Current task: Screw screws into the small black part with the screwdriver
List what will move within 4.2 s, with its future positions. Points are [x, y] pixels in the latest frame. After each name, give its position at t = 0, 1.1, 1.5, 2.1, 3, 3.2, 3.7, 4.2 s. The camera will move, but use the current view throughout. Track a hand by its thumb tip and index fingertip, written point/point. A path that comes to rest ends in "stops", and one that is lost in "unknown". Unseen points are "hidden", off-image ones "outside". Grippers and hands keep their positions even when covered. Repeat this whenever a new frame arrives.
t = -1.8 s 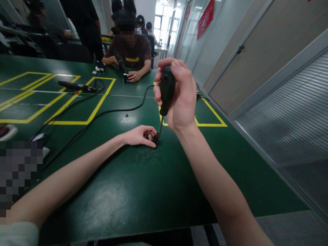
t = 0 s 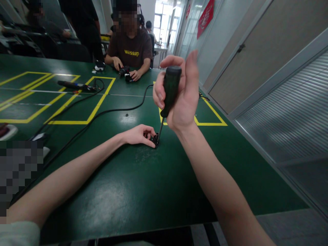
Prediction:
left hand: [157, 148]/[153, 140] [157, 149]/[156, 142] [157, 148]/[159, 143] [157, 148]/[161, 142] [159, 146]/[157, 143] [159, 147]/[156, 143] [158, 145]/[152, 142] [159, 144]/[149, 142]
right hand: [207, 36]/[162, 70] [207, 38]/[155, 71] [208, 35]/[164, 75] [197, 27]/[165, 74] [197, 28]/[168, 74] [198, 30]/[165, 77] [194, 31]/[163, 75] [194, 31]/[163, 73]

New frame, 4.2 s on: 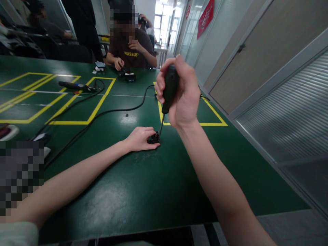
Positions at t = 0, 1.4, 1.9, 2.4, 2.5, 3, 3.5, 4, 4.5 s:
right hand: [196, 30]/[164, 73] [201, 29]/[171, 72] [191, 37]/[174, 69] [205, 33]/[167, 69] [198, 33]/[168, 71] [210, 29]/[166, 75] [214, 27]/[169, 77] [196, 30]/[169, 77] [201, 32]/[167, 75]

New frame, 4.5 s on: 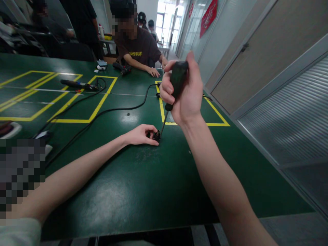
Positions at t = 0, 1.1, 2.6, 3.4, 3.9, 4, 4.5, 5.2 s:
right hand: [206, 28]/[170, 73] [192, 30]/[181, 75] [203, 14]/[177, 82] [201, 9]/[181, 85] [188, 27]/[183, 84] [190, 22]/[183, 84] [211, 25]/[184, 86] [206, 26]/[177, 83]

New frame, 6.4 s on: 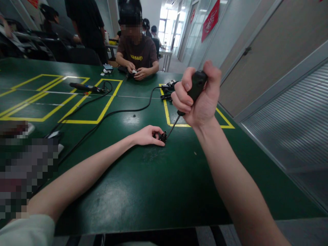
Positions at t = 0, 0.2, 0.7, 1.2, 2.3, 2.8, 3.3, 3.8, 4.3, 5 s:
right hand: [229, 33]/[192, 91] [215, 33]/[191, 86] [222, 32]/[199, 85] [218, 44]/[202, 86] [192, 53]/[196, 86] [183, 72]/[197, 90] [236, 42]/[198, 85] [217, 39]/[195, 86] [209, 49]/[200, 84] [215, 42]/[200, 90]

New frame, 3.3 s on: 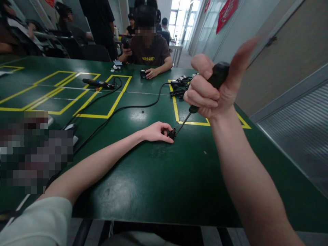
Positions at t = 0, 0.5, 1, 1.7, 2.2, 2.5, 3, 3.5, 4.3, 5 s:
right hand: [270, 23]/[215, 78] [244, 23]/[212, 79] [233, 35]/[217, 77] [243, 25]/[216, 83] [236, 35]/[217, 74] [237, 42]/[224, 75] [246, 34]/[221, 76] [252, 29]/[208, 76] [254, 28]/[209, 75] [272, 7]/[208, 62]

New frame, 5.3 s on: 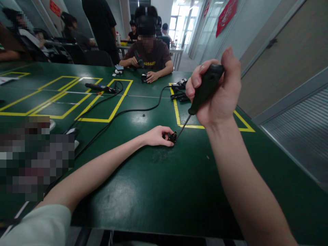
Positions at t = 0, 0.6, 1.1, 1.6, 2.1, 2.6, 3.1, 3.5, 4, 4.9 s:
right hand: [248, 22]/[204, 77] [237, 37]/[203, 76] [235, 37]/[202, 72] [223, 43]/[203, 73] [239, 52]/[205, 81] [224, 59]/[209, 74] [218, 65]/[206, 67] [236, 68]/[212, 72] [232, 66]/[211, 69] [212, 62]/[214, 61]

